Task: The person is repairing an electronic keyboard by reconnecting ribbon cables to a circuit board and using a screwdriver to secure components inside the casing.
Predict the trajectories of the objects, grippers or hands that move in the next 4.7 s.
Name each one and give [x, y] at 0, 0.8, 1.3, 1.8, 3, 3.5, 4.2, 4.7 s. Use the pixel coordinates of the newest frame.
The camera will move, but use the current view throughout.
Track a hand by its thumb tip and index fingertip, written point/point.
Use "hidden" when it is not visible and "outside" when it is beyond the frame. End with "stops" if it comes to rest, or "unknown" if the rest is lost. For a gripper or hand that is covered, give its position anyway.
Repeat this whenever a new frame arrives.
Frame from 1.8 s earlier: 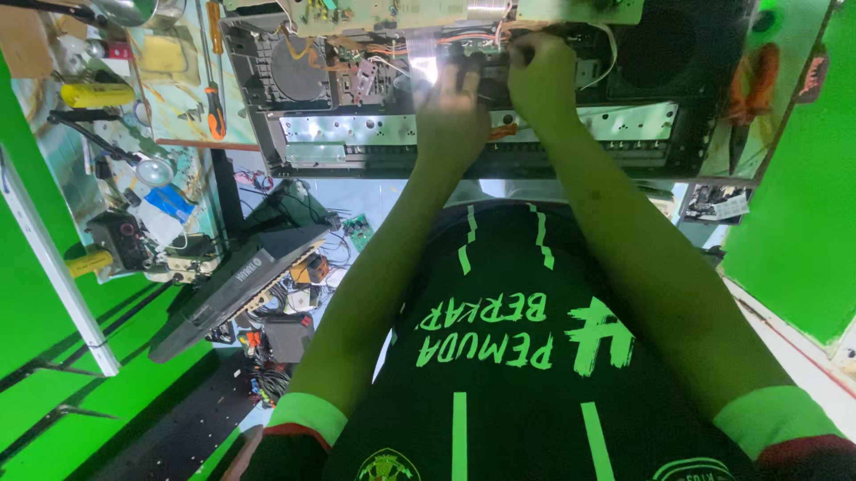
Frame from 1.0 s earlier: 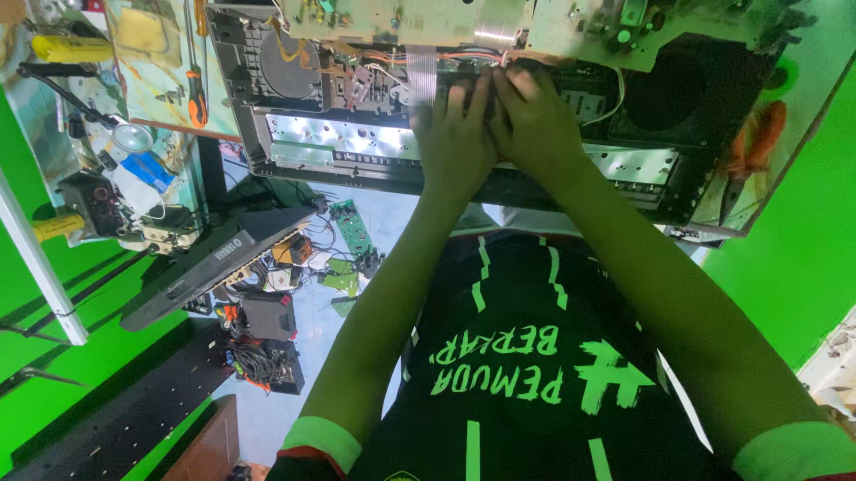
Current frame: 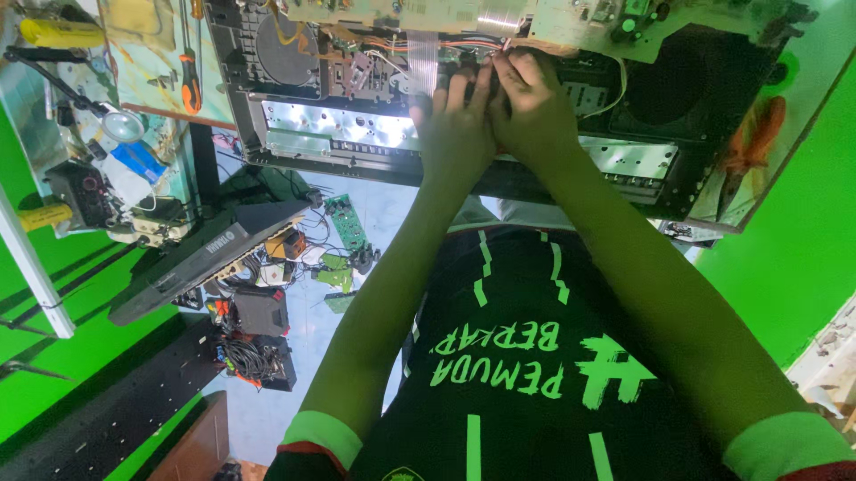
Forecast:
long screwdriver with translucent orange handle: [509, 145] [509, 145] [509, 145] [509, 145] [509, 145] [509, 145] [586, 89] [614, 146]
left hand: [485, 110]/[483, 62] [484, 108]/[482, 61] [486, 108]/[483, 58] [486, 98]/[481, 58] [480, 115]/[487, 78] [484, 139]/[496, 127] [518, 122]/[528, 103] [503, 96]/[516, 64]
right hand: [490, 89]/[492, 43] [491, 85]/[492, 39] [492, 83]/[489, 32] [496, 84]/[495, 33] [522, 111]/[530, 90] [535, 134]/[539, 123] [534, 118]/[530, 99] [521, 101]/[521, 85]

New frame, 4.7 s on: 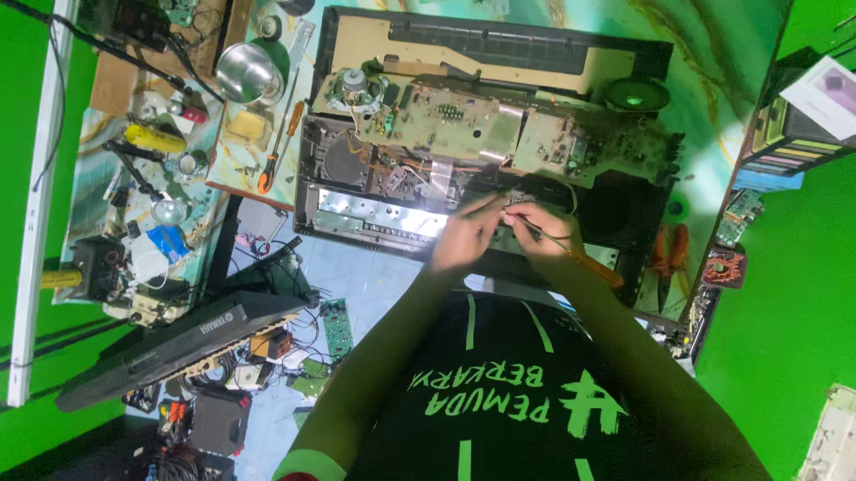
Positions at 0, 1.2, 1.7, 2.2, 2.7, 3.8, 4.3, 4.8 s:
long screwdriver with translucent orange handle: [572, 254] [558, 234] [559, 232] [548, 197] [525, 173] [500, 151] [504, 161] [508, 161]
left hand: [498, 217]/[506, 199] [500, 202]/[489, 196] [498, 202]/[492, 197] [494, 199]/[493, 195] [519, 197]/[518, 163] [499, 170]/[495, 137] [501, 171]/[505, 154] [508, 173]/[508, 154]
right hand: [509, 222]/[509, 212] [513, 216]/[516, 206] [514, 215]/[517, 207] [508, 198]/[510, 201] [495, 179]/[488, 180] [497, 160]/[503, 142] [499, 160]/[496, 141] [506, 158]/[499, 138]

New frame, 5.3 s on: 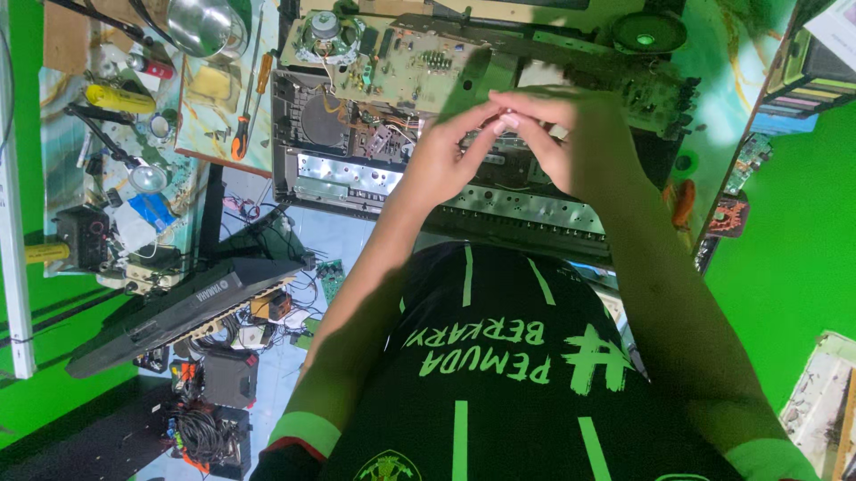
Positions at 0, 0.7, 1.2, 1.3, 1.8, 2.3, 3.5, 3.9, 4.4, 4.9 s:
long screwdriver with translucent orange handle: [506, 119] [500, 114] [500, 122] [500, 130] [496, 128] [497, 121] [492, 114] [463, 113] [431, 130] [467, 158]
left hand: [492, 134]/[496, 107] [495, 132]/[496, 112] [497, 138]/[506, 103] [496, 138]/[493, 92] [489, 136]/[489, 117] [497, 131]/[493, 103] [493, 131]/[489, 97] [466, 121]/[463, 95] [411, 126]/[405, 108] [439, 159]/[434, 147]
right hand: [509, 124]/[496, 97] [493, 123]/[500, 100] [498, 131]/[489, 108] [501, 135]/[485, 119] [498, 133]/[484, 110] [498, 124]/[490, 106] [488, 122]/[501, 112] [494, 132]/[498, 108] [508, 166]/[496, 155] [538, 177]/[539, 175]

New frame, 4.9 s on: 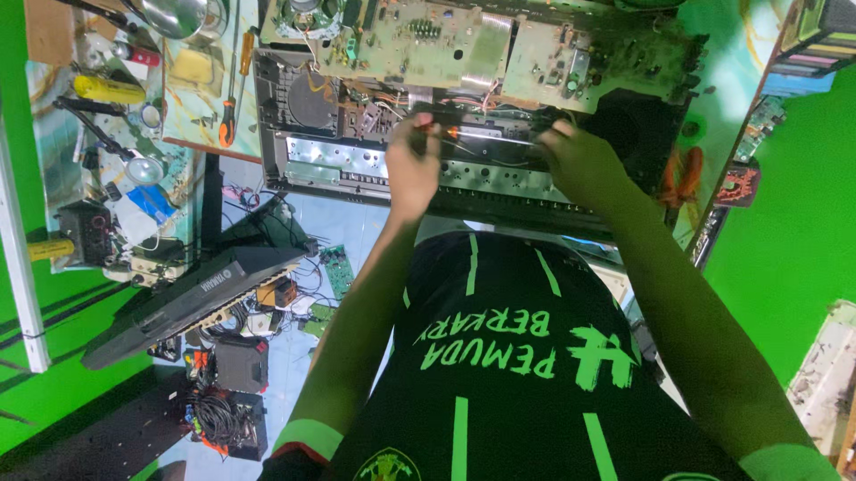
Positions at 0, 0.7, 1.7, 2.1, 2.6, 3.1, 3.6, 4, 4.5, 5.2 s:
long screwdriver with translucent orange handle: [465, 132] [494, 157] hidden hidden hidden hidden [497, 150] stops
left hand: [435, 134]/[430, 122] [478, 149]/[469, 162] [659, 36]/[660, 18] [651, 11]/outside [630, 8]/outside [632, 8]/outside outside [627, 104]/[637, 110] [468, 197]/[479, 191] [440, 173]/[451, 163]
right hand: [542, 150]/[543, 148] [545, 164]/[551, 155] [720, 58]/[740, 36] [681, 5]/outside outside [675, 8]/outside [707, 20]/[709, 18] [640, 112]/[643, 100] [484, 202]/[490, 186] [471, 167]/[474, 159]

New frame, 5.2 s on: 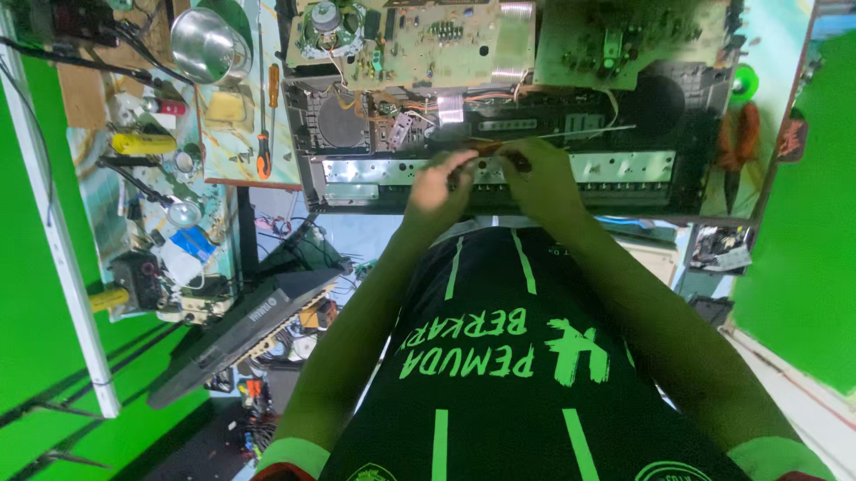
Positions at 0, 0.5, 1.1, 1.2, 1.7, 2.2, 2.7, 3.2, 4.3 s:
left hand: [468, 171]/[478, 159] [461, 132]/[426, 127] [462, 132]/[434, 124] [468, 137]/[441, 132] [470, 143]/[431, 128] [471, 134]/[442, 121] [470, 144]/[450, 120] stops
right hand: [499, 159]/[501, 151] [501, 131]/[504, 132] [476, 119]/[480, 116] [474, 119]/[479, 118] [467, 109]/[470, 108] [469, 105]/[468, 103] [471, 97]/[473, 95] [464, 97]/[469, 95] [475, 98]/[468, 95]

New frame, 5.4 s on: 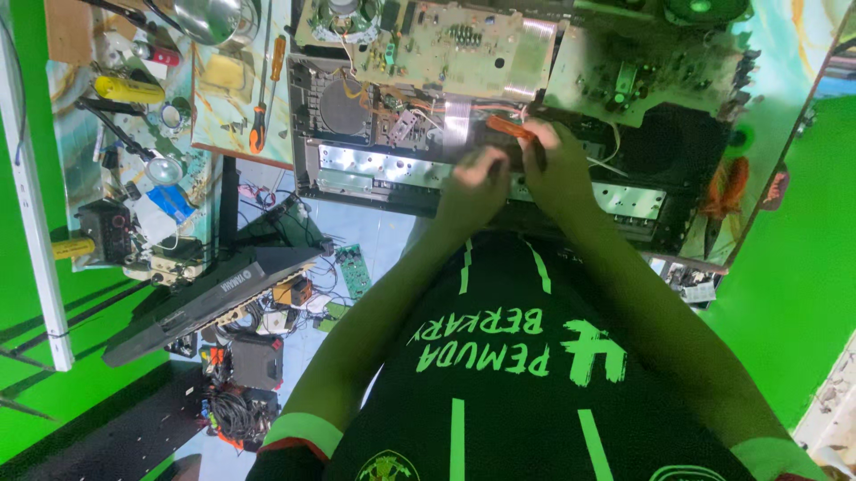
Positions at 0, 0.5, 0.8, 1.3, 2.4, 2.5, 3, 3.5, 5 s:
long screwdriver with translucent orange handle: [532, 138] [503, 173] [519, 180] [563, 188] [547, 185] [547, 184] [542, 181] [545, 180] [550, 149]
left hand: [507, 160]/[506, 160] [525, 187]/[526, 175] [513, 164]/[519, 143] [502, 151]/[497, 128] [491, 147]/[476, 116] [494, 152]/[476, 114] [496, 152]/[477, 113] [495, 162]/[474, 116] [491, 159]/[476, 108]
right hand: [520, 143]/[526, 127] [507, 177]/[509, 162] [519, 180]/[526, 162] [521, 159]/[515, 153] [503, 147]/[502, 138] [505, 146]/[502, 138] [500, 148]/[500, 136] [500, 145]/[504, 133] [503, 127]/[508, 126]

